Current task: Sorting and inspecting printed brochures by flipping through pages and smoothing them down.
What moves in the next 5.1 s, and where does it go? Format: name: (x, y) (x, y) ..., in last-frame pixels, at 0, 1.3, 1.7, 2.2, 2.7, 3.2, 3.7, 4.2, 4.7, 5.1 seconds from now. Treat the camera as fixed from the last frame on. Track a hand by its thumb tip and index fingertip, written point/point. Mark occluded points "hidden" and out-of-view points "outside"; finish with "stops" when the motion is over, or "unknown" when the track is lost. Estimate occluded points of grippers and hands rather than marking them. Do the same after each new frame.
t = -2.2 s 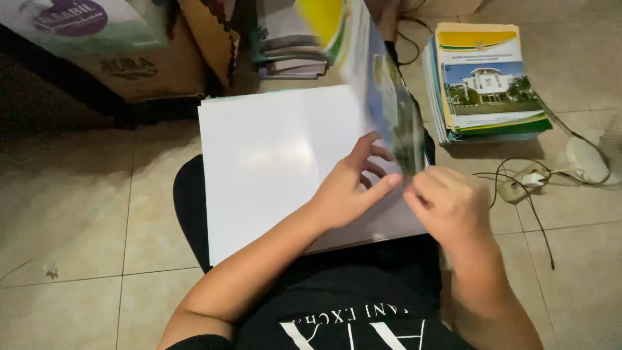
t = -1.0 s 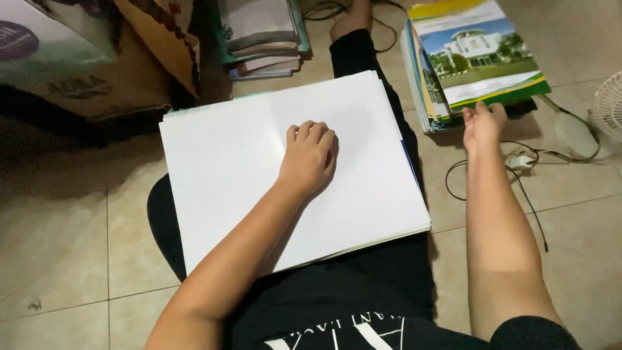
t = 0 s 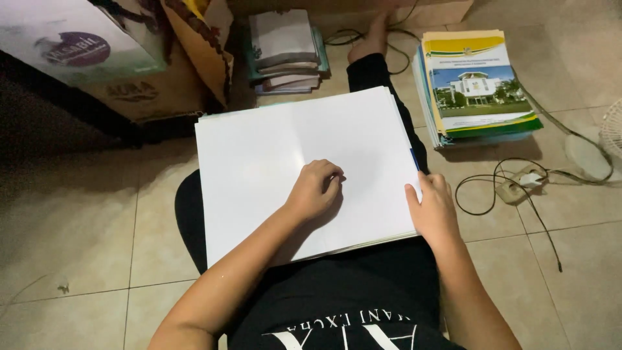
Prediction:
yellow-green brochure with building photo: (309, 179) (302, 178) (304, 179) (299, 180) (252, 189) (283, 181) (279, 183) stops
left hand: (337, 178)/(342, 178) (370, 170)/(372, 178) (356, 172)/(359, 175) (323, 159)/(320, 166) (184, 204)/(186, 200) (239, 200)/(210, 170) (308, 136)/(314, 117) (309, 134)/(313, 111) (303, 134)/(307, 112) (318, 154)/(318, 130)
right hand: (408, 187)/(419, 176) (369, 199)/(379, 173) (402, 180)/(404, 161) (405, 173)/(400, 171) (359, 196)/(355, 190) (328, 203)/(329, 180) (327, 203)/(329, 178) (321, 210)/(329, 178) (312, 144)/(317, 118) (325, 203)/(333, 175)

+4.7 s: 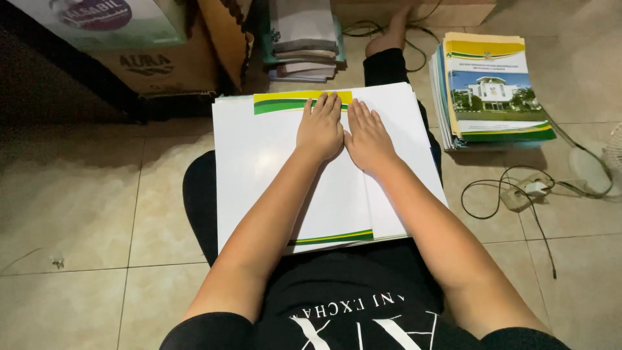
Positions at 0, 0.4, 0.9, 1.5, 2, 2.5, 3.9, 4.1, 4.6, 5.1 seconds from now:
left hand: (336, 120)/(339, 99) (351, 141)/(350, 118) (361, 112)/(354, 91) (363, 113)/(358, 91) (363, 157)/(364, 133) (356, 128)/(352, 106) (359, 130)/(354, 108) (359, 147)/(356, 123) (355, 141)/(353, 118) (357, 143)/(352, 116)
right hand: (344, 131)/(350, 106) (355, 190)/(363, 163) (355, 188)/(365, 163) (358, 205)/(370, 176) (359, 202)/(365, 174) (355, 185)/(358, 160) (371, 208)/(360, 183) (370, 184)/(366, 160) (369, 191)/(377, 161) (375, 206)/(379, 186)

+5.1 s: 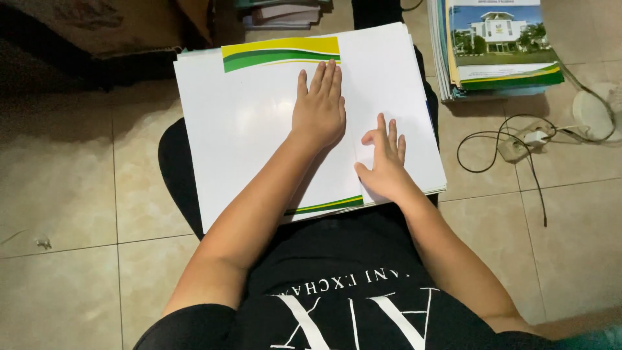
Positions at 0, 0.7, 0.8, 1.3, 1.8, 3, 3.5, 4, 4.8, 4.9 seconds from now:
right hand: (362, 168)/(366, 147) (359, 175)/(358, 171) (359, 185)/(358, 180) (360, 188)/(376, 169) (363, 192)/(376, 164) (359, 172)/(353, 147) (347, 157)/(352, 137) (349, 151)/(352, 132) (357, 197)/(356, 175) (360, 202)/(358, 179)

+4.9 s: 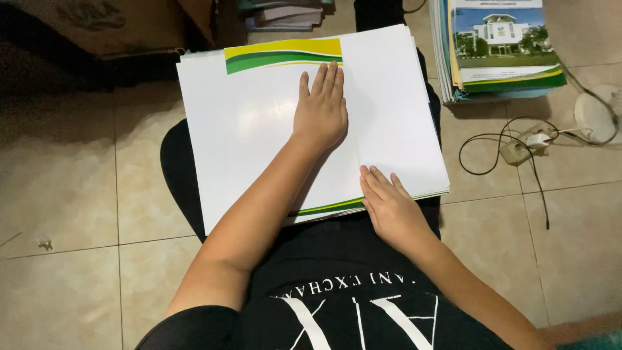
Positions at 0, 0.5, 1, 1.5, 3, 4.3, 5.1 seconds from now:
yellow-green brochure with building photo: (285, 128) (285, 129) (285, 131) (288, 126) (292, 123) (368, 101) (526, 17)
left hand: (342, 100)/(336, 70) (342, 100)/(338, 69) (346, 63)/(346, 39) (336, 100)/(335, 75) (320, 155)/(320, 121) (354, 146)/(350, 160) (330, 112)/(339, 113)
right hand: (364, 201)/(362, 178) (354, 191)/(361, 157) (359, 193)/(360, 167) (352, 106)/(347, 81) (355, 170)/(359, 143) (419, 170)/(408, 167) (505, 70)/(516, 72)

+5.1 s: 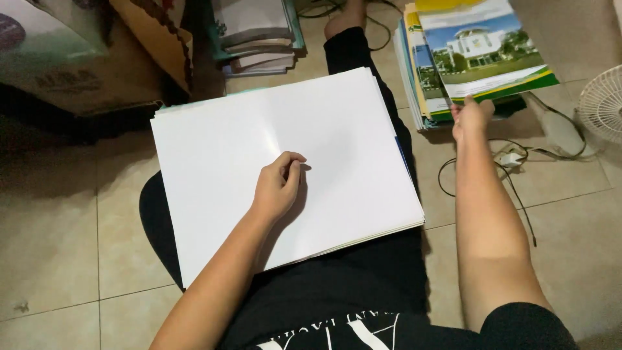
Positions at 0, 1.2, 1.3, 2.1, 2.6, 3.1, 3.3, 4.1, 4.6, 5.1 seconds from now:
yellow-green brochure with building photo: (482, 48) (459, 63) stops
left hand: (294, 164)/(305, 163) (303, 172)/(311, 167) (304, 174)/(312, 167) (312, 181)/(314, 174) (316, 183)/(324, 171) (325, 200)/(331, 180) (324, 198)/(331, 177) (324, 194)/(333, 180) (324, 195)/(333, 188) (323, 202)/(326, 201)
right hand: (473, 96)/(484, 96) (402, 181)/(413, 175) (404, 176)/(412, 174) (336, 212)/(351, 200) (315, 217)/(336, 200) (328, 215)/(334, 198) (326, 264)/(330, 213) (330, 250)/(334, 221) (335, 244)/(343, 215) (368, 228)/(380, 203)

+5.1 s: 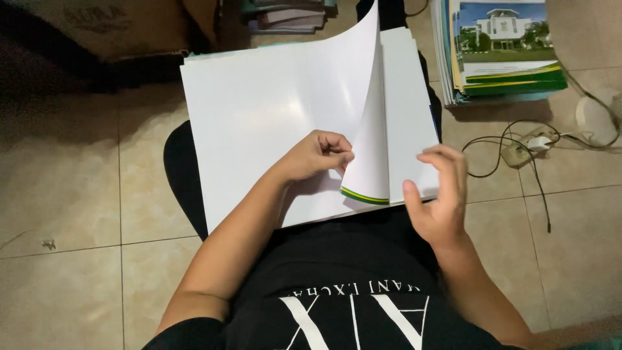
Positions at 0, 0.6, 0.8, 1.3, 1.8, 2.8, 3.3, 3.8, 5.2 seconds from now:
yellow-green brochure with white inside: (301, 131) (320, 134) (340, 125) (292, 134) (297, 145) stops
left hand: (351, 159)/(353, 159) (346, 137)/(351, 150) (335, 136)/(338, 153) (246, 119)/(250, 135) (253, 119)/(243, 111) (315, 90)/(307, 58) (316, 90)/(306, 60) (316, 88)/(304, 59) (315, 82)/(303, 55)
right hand: (403, 180)/(418, 157) (410, 175)/(420, 173) (445, 157)/(466, 156) (366, 189)/(365, 151) (346, 173)/(354, 142) (336, 140)/(342, 110) (331, 108)/(337, 78) (325, 86)/(331, 60) (326, 97)/(320, 72)

